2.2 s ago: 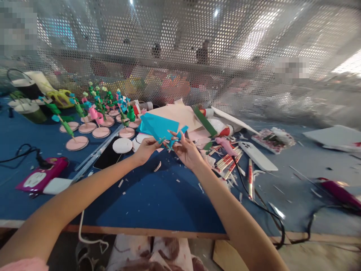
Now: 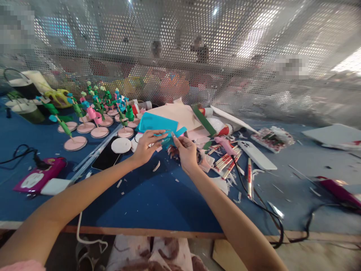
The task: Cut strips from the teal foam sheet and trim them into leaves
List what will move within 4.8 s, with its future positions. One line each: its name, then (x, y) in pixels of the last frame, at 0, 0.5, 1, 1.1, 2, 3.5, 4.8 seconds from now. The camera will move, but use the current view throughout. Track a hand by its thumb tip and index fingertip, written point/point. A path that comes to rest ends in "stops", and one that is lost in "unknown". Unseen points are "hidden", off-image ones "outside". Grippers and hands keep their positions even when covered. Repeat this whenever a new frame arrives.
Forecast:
left hand: (165, 141)/(168, 138) (166, 146)/(169, 137) (165, 149)/(168, 136) (165, 148)/(167, 138) (168, 148)/(172, 134) (169, 144)/(168, 136) (166, 146)/(171, 138)

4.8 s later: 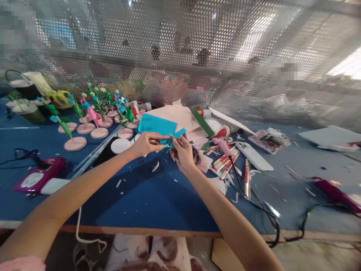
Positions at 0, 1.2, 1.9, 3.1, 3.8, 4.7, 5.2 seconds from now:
teal foam strip: (170, 140) (165, 142) (164, 142) (166, 137) (160, 138) (166, 141) (163, 138)
left hand: (165, 147)/(170, 139) (166, 149)/(172, 135) (160, 148)/(167, 139) (161, 138)/(160, 131) (157, 135)/(155, 134) (158, 144)/(159, 145) (156, 142)/(157, 144)
right hand: (172, 138)/(176, 143) (168, 140)/(171, 146) (164, 142)/(167, 145) (169, 142)/(168, 140) (166, 142)/(171, 151) (169, 142)/(171, 148) (170, 141)/(167, 145)

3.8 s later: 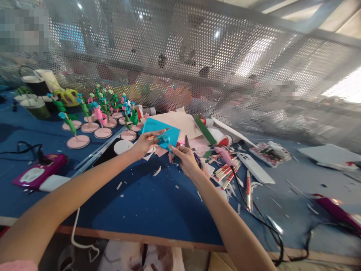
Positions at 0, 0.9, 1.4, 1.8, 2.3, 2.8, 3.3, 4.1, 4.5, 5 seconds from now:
left hand: (162, 139)/(160, 137) (163, 148)/(163, 149) (160, 146)/(161, 147) (164, 148)/(164, 150) (164, 149)/(164, 145) (169, 141)/(164, 146) (171, 149)/(167, 145) (169, 142)/(167, 142) (168, 140)/(169, 146) (169, 151)/(168, 139)
right hand: (171, 146)/(174, 156) (174, 147)/(174, 153) (174, 145)/(171, 150) (169, 147)/(170, 153) (173, 146)/(172, 151) (172, 144)/(171, 151) (170, 145)/(172, 153) (173, 143)/(172, 147) (173, 144)/(175, 148) (173, 143)/(170, 152)

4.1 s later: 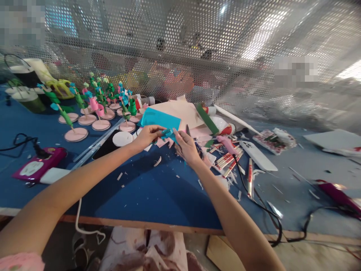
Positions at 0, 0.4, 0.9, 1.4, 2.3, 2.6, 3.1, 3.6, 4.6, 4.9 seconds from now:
teal foam strip: (169, 135) (168, 136) (168, 136) (162, 136) (170, 130) (168, 133) (166, 135) (164, 140) (174, 137) (174, 141)
left hand: (168, 132)/(167, 132) (167, 129)/(169, 136) (169, 141)/(168, 129) (160, 135)/(159, 137) (172, 132)/(164, 124) (172, 132)/(168, 119) (170, 134)/(175, 114) (167, 143)/(176, 124) (166, 146)/(175, 123) (169, 147)/(180, 153)
right hand: (173, 132)/(172, 137) (173, 133)/(175, 137) (173, 132)/(170, 142) (166, 142)/(169, 137) (175, 126)/(171, 134) (178, 129)/(178, 137) (178, 127)/(174, 126) (180, 137)/(178, 137) (184, 130)/(180, 129) (184, 131)/(178, 130)

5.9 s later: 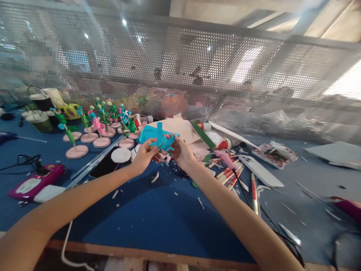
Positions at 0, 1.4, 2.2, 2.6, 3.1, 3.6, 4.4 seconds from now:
teal foam strip: (163, 142) (165, 146) (162, 149) (162, 149) (160, 147) (164, 145) (161, 149)
left hand: (162, 146)/(157, 143) (164, 148)/(161, 154) (163, 143)/(157, 149) (165, 143)/(161, 144) (159, 137)/(157, 137) (165, 149)/(162, 139) (163, 147)/(158, 139)
right hand: (172, 134)/(173, 137) (166, 144)/(170, 142) (162, 146)/(169, 150) (161, 148)/(168, 150) (164, 145)/(169, 148) (168, 140)/(170, 146) (162, 147)/(163, 150)

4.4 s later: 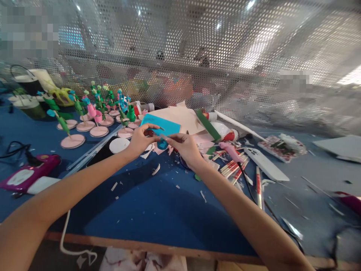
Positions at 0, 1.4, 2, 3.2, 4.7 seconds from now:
teal foam strip: (162, 140) (165, 131) (166, 139) (165, 136) (161, 144)
left hand: (165, 139)/(159, 130) (157, 135)/(156, 138) (161, 140)/(159, 145) (159, 129)/(155, 131) (166, 144)/(162, 135)
right hand: (163, 138)/(165, 141) (173, 127)/(168, 138) (167, 133)/(174, 144) (164, 132)/(168, 145) (170, 131)/(174, 137)

